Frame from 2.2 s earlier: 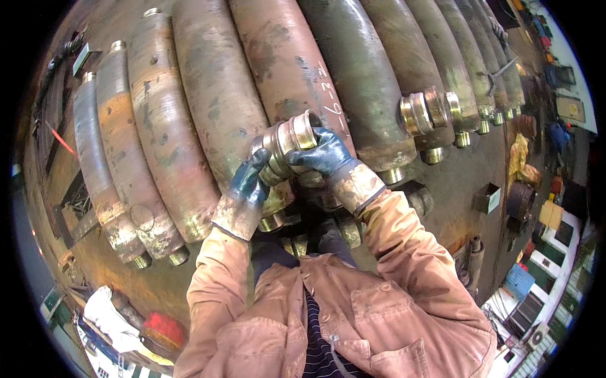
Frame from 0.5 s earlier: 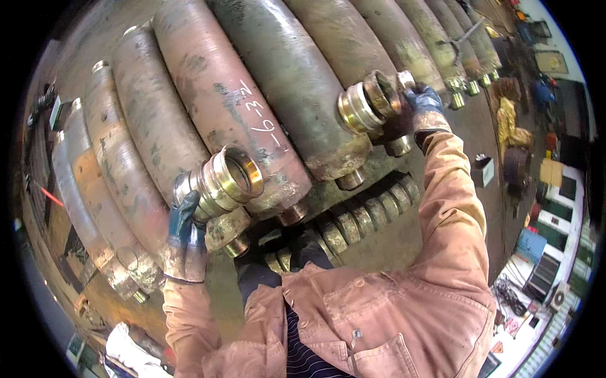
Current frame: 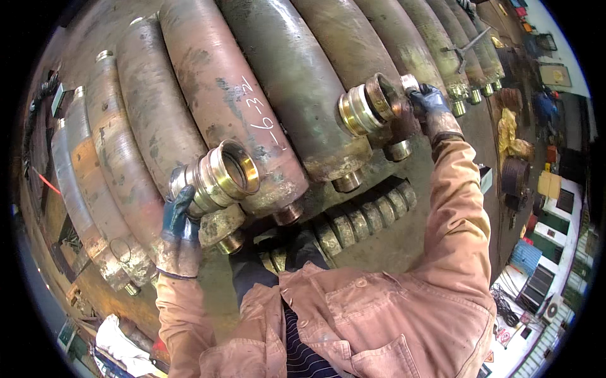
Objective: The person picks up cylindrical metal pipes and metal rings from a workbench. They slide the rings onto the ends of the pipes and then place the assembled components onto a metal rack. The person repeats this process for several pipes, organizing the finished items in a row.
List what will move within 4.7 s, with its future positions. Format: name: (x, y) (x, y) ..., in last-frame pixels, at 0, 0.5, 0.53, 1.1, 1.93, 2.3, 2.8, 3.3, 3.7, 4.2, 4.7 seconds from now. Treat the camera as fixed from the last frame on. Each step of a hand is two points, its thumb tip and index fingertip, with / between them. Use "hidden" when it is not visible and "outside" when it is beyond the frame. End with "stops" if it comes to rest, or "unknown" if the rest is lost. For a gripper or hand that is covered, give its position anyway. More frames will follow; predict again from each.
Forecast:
stack of shiny steel rings: (215, 180) (215, 180) (213, 180) (214, 180) (215, 179) (214, 180) (216, 179) (207, 178) (244, 219) (170, 257) (124, 298)
single shiny steel ring: (411, 88) (392, 85) (392, 83) (399, 86) (398, 90) (397, 92) (411, 90) (408, 88) (408, 88) hidden hidden
left hand: (192, 185)/(188, 166) (195, 186)/(193, 171) (190, 190)/(188, 176) (189, 185)/(187, 171) (193, 185)/(192, 169) (192, 183)/(191, 169) (195, 184)/(194, 168) (179, 200)/(188, 186) (223, 242)/(218, 235) (173, 270)/(162, 260) (121, 314)/(121, 307)
right hand: (405, 91)/(413, 92) (383, 82)/(386, 84) (381, 80)/(385, 82) (391, 81)/(396, 82) (395, 84)/(401, 90) (394, 82)/(401, 88) (406, 83)/(414, 88) (234, 161)/(223, 146) (282, 205)/(285, 188) (178, 254)/(190, 249) (129, 288)/(129, 283)

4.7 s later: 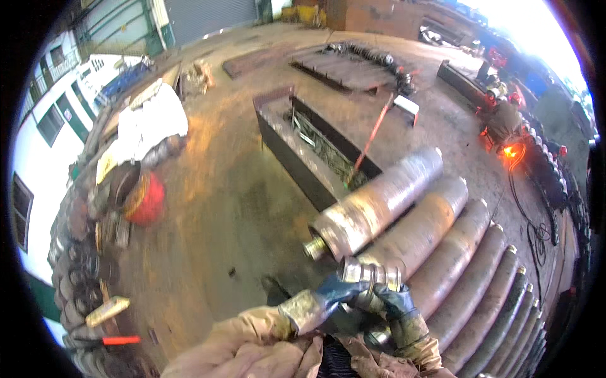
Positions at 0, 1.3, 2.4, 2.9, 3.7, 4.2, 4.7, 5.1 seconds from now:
stack of shiny steel rings: (371, 282) (200, 100) (258, 48) (296, 41) (323, 31) (333, 43) (339, 51) (335, 60)
left hand: (367, 282)/(364, 277) (196, 86)/(199, 88) (258, 43)/(260, 45) (296, 38)/(297, 38) (323, 28)/(324, 30) (335, 35)/(335, 37) (339, 45)/(340, 47) (336, 53)/(337, 55)
right hand: (381, 290)/(378, 285) (203, 99)/(214, 103) (260, 49)/(263, 51) (299, 45)/(300, 46) (324, 31)/(325, 34) (332, 42)/(333, 44) (338, 47)/(339, 49) (335, 55)/(335, 58)

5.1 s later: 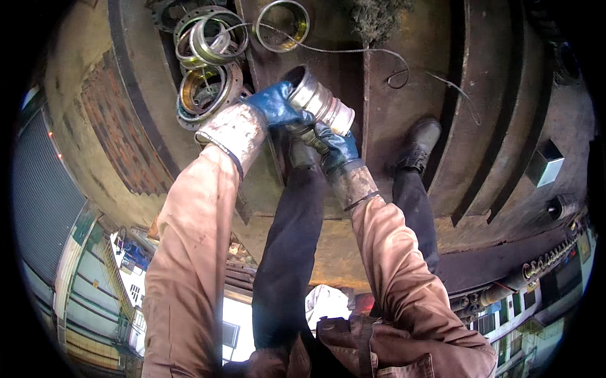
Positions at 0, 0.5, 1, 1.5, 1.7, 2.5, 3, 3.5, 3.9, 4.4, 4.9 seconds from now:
stack of shiny steel rings: (317, 105) (334, 104) (333, 105) (335, 102) (334, 101) (333, 105) (325, 115) (325, 115) (327, 105) (332, 102) (328, 91)
steel wire cable: (401, 64) (401, 64) (401, 64) (413, 71) (430, 21) (340, 23) (345, 34) (331, 53) (333, 77) (335, 116) (337, 164)
left hand: (306, 118)/(307, 102) (331, 106)/(323, 87) (332, 107)/(323, 71) (333, 104)/(323, 69) (334, 108)/(313, 70) (330, 66)/(304, 54) (338, 54)/(322, 57) (341, 59)/(329, 61) (321, 61)/(313, 64) (328, 68)/(321, 69) (311, 131)/(326, 134)
right hand: (316, 123)/(319, 113) (334, 118)/(334, 110) (459, 99)/(472, 89) (458, 120)/(459, 126) (522, 52)/(496, 37) (330, 76)/(340, 69) (328, 75)/(333, 76) (380, 110)/(375, 110) (332, 135)/(333, 129) (327, 126)/(329, 122) (355, 203)/(356, 203)

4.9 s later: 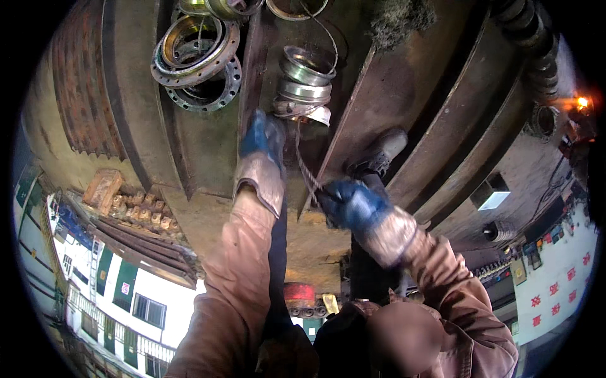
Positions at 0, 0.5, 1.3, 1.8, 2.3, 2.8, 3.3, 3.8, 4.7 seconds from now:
steel wire cable: (300, 156) (321, 221) hidden (474, 331) (394, 247) (394, 247) hidden hidden hidden
left hand: (282, 118)/(294, 123) (287, 110)/(321, 118) unknown
right hand: (320, 198)/(319, 198) (371, 311)/(365, 301) unknown

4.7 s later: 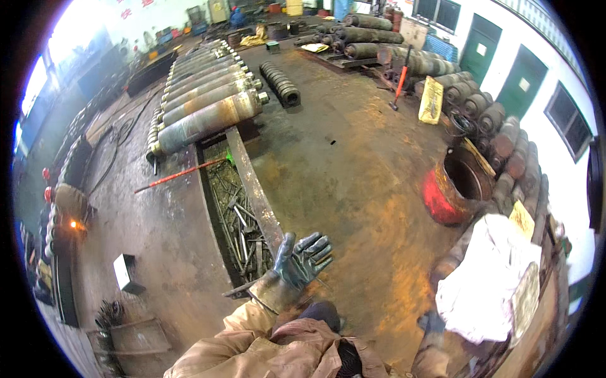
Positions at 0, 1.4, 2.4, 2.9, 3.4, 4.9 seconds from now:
left hand: (284, 235)/(314, 237) (290, 112)/(297, 112) (261, 57)/(263, 58) (236, 59)/(239, 60) (225, 57)/(227, 61) (216, 62)/(218, 65)
right hand: (424, 310)/(420, 313) (346, 86)/(345, 89) (308, 63)/(309, 63) (264, 52)/(265, 54) (267, 53)/(269, 54) (218, 57)/(216, 60)

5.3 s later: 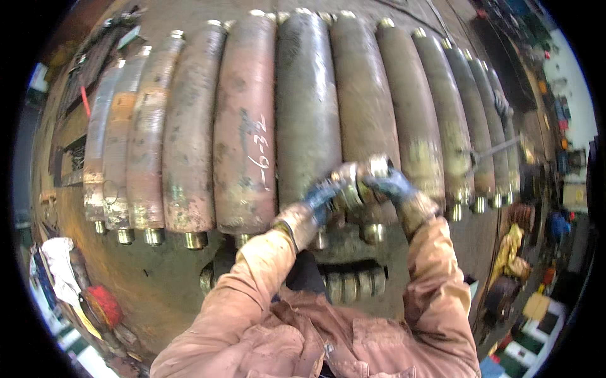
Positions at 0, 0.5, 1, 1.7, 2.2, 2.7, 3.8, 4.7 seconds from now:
stack of steel and rusty rings: (352, 185) (318, 221) (137, 231) (82, 264) (66, 271) (51, 261) (30, 191) (35, 132)
single shiny steel ring: (379, 173) (359, 214) (137, 227) (80, 244) (61, 258) (46, 250) (29, 183) (34, 127)
left hand: (337, 177)/(341, 178) (310, 222)/(319, 210) (136, 229)/(145, 215) (78, 277)/(77, 265) (63, 273)/(65, 268) (50, 262)/(52, 258) (31, 189)/(32, 187) (37, 129)/(38, 128)
right hand: (371, 181)/(366, 174) (348, 217)/(345, 202) (157, 223)/(160, 208) (93, 241)/(94, 239) (67, 256)/(72, 257) (51, 253)/(53, 254) (32, 184)/(33, 186) (37, 125)/(38, 127)

